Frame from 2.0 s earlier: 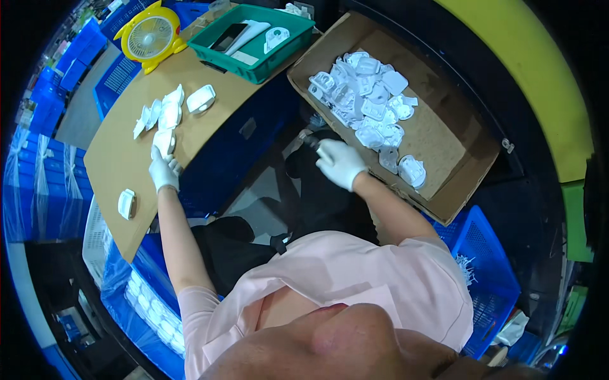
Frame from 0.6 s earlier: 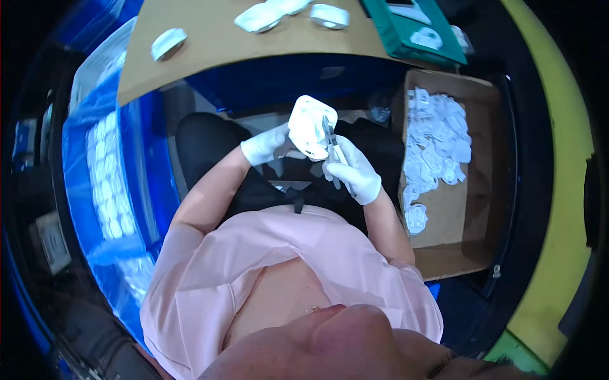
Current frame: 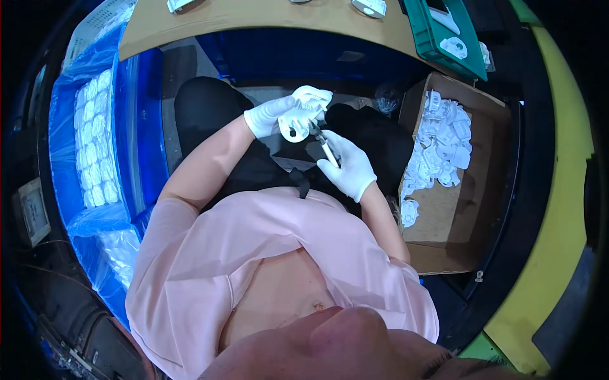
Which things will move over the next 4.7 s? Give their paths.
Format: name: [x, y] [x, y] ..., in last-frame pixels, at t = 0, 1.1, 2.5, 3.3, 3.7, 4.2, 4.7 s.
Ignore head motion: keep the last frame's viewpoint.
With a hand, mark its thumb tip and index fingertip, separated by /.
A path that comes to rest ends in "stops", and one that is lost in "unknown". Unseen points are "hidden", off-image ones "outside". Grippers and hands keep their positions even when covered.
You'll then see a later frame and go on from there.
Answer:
white-handled cutting pliers: [323, 142] [325, 144] [304, 152] [326, 143] [357, 136] [421, 171] [408, 182]
white molded plastic part: [304, 112] [302, 108] [305, 118] [300, 99] [311, 4] outside outside
left hand: [291, 97]/[324, 99] [292, 74]/[325, 91] [304, 127]/[331, 106] [295, 81]/[313, 82] [321, 1]/outside outside outside
right hand: [322, 161]/[326, 130] [323, 161]/[327, 134] [310, 168]/[308, 148] [323, 157]/[328, 142] [348, 152]/[349, 144] [408, 172]/[414, 172] [401, 181]/[405, 184]

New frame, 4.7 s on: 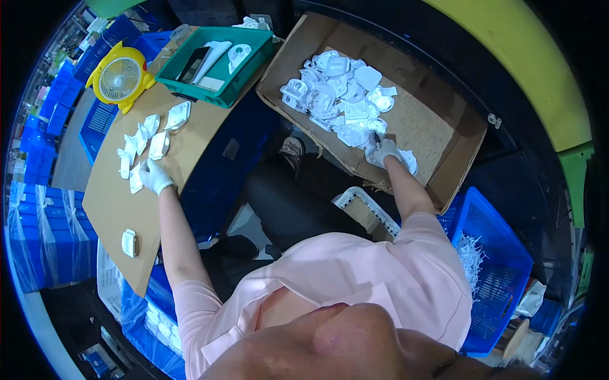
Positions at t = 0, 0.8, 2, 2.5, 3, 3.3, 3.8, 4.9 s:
white-handled cutting pliers: [378, 142] [405, 114] hidden hidden hidden hidden hidden [247, 220]
white molded plastic part: [406, 161] [406, 161] hidden hidden hidden [370, 106] [278, 190] [249, 199]
left hand: [148, 158]/[147, 161] [138, 174]/[143, 164] [189, 201]/[192, 202] [239, 209]/[242, 213] [244, 206]/[247, 214] [244, 203]/[248, 209] [245, 206]/[268, 205] [240, 215]/[239, 198]
right hand: [373, 149]/[380, 145] [398, 127]/[405, 120] [395, 155]/[405, 150] [398, 144]/[399, 142] [391, 133]/[399, 128] [379, 107]/[380, 100] [272, 187]/[271, 175] [250, 224]/[240, 208]

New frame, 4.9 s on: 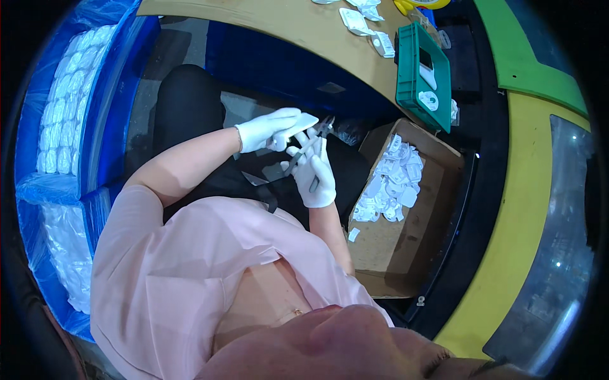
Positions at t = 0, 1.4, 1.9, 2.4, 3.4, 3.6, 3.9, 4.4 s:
white-handled cutting pliers: [309, 144] [279, 163] [276, 164] [287, 165] [360, 201] [352, 211] [361, 210] hidden
white molded plastic part: [300, 124] [293, 126] [293, 131] [295, 114] [354, 15] stops
left hand: [294, 125]/[300, 113] [280, 138]/[314, 122] [278, 143]/[309, 126] [290, 114]/[309, 107] [272, 109]/[269, 92] [277, 112]/[270, 104] [277, 125]/[271, 118] [304, 150]/[305, 124]
right hand: [319, 155]/[311, 128] [277, 187]/[284, 151] [278, 181]/[281, 152] [285, 183]/[289, 158] [350, 201]/[354, 199] [353, 202]/[358, 200] [363, 206]/[365, 202] [352, 158]/[365, 148]

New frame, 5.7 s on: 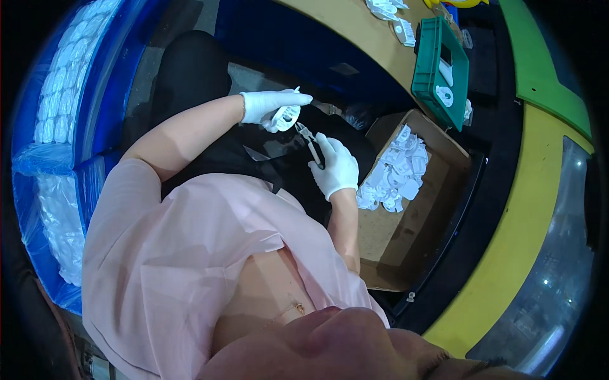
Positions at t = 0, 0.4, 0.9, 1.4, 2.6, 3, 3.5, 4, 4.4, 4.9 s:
white-handled cutting pliers: [309, 142] [301, 143] [293, 140] [292, 139] [312, 140] [334, 125] [354, 145] [335, 180] [313, 186] [309, 189]
white molded plastic part: [286, 114] [281, 120] [277, 123] [275, 122] [281, 117] [294, 125] [333, 137] [324, 128] [330, 149] [328, 158]
left hand: [308, 101]/[301, 108] [311, 108]/[296, 115] [311, 114]/[292, 121] [310, 114]/[289, 120] [308, 98]/[295, 120] [315, 84]/[327, 116] [302, 208]/[351, 73] [316, 139]/[360, 89] [313, 179]/[368, 107] [305, 209]/[368, 123]
right hand: [314, 164]/[321, 136] [309, 161]/[310, 135] [304, 155]/[304, 137] [303, 153]/[302, 138] [306, 155]/[314, 136] [318, 142]/[318, 127] [343, 158]/[332, 131] [324, 210]/[336, 166] [318, 213]/[323, 172] [318, 211]/[321, 174]

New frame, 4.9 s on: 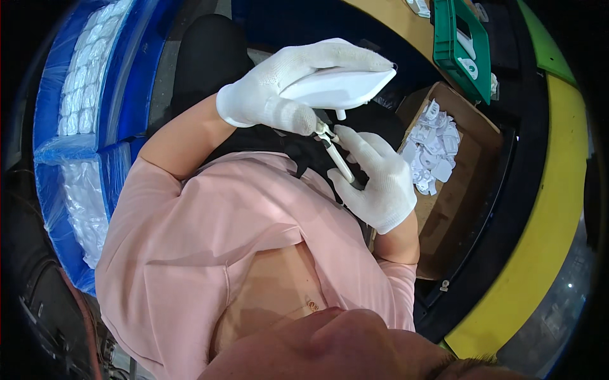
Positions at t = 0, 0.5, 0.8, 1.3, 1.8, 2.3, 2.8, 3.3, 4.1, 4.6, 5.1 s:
white-handled cutting pliers: [331, 147] [332, 150] [330, 144] [338, 129] [366, 129] [398, 174] [399, 162] [350, 123] [321, 132] [310, 127] [297, 124]
white molded plastic part: [338, 89] [339, 93] [336, 89] [332, 68] outside outside outside hidden hidden hidden hidden
white molded plastic part: hidden hidden hidden hidden hidden hidden hidden [365, 84] [299, 69] [297, 75] [302, 79]
left hand: [315, 140]/[382, 64] [324, 135]/[371, 72] [327, 124]/[365, 73] [322, 88]/[352, 52] outside [298, 67]/[296, 69] [291, 83]/[283, 78] [352, 116]/[360, 73] [298, 84]/[333, 53] [281, 110]/[329, 57] [298, 103]/[328, 64]
right hand: [342, 173]/[342, 130] [346, 168]/[338, 129] [346, 162]/[338, 132] [342, 150]/[337, 123] [354, 150]/[360, 133] [403, 165]/[402, 163] [410, 153]/[408, 153] [333, 142]/[352, 108] [331, 154]/[331, 116] [332, 146]/[322, 115] [320, 146]/[317, 124]

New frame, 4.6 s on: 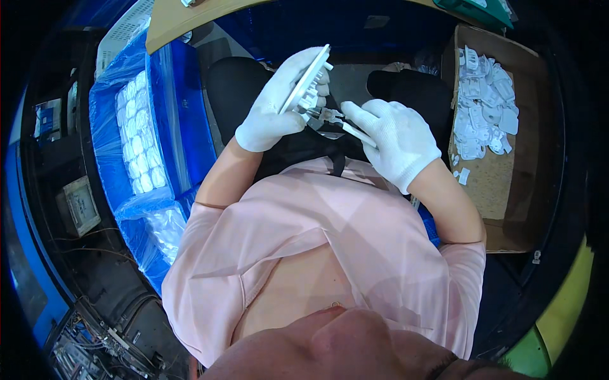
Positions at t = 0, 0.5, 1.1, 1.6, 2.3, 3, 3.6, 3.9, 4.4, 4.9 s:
white-handled cutting pliers: [344, 124] [335, 125] [342, 117] [395, 102] [456, 129] [407, 96] [397, 111] [373, 123] [370, 128] [361, 125]
white molded plastic part: [307, 84] [317, 84] [330, 77] outside outside hidden hidden hidden hidden hidden
white molded plastic part: hidden hidden hidden hidden hidden [359, 59] [326, 71] [326, 71] [339, 74] [340, 78]
left hand: [302, 122]/[324, 54] [318, 108]/[331, 60] [335, 96]/[342, 62] outside [304, 85]/[302, 79] [370, 77]/[372, 24] [301, 76]/[355, 35] [330, 96]/[344, 33] [347, 115]/[352, 41] [344, 107]/[352, 50]
right hand: [374, 135]/[350, 109] [364, 138]/[354, 118] [365, 127]/[356, 113] [392, 122]/[399, 97] [447, 132]/[453, 131] [390, 127]/[394, 85] [388, 156]/[376, 101] [397, 145]/[381, 106] [394, 144]/[375, 111] [385, 132]/[372, 118]

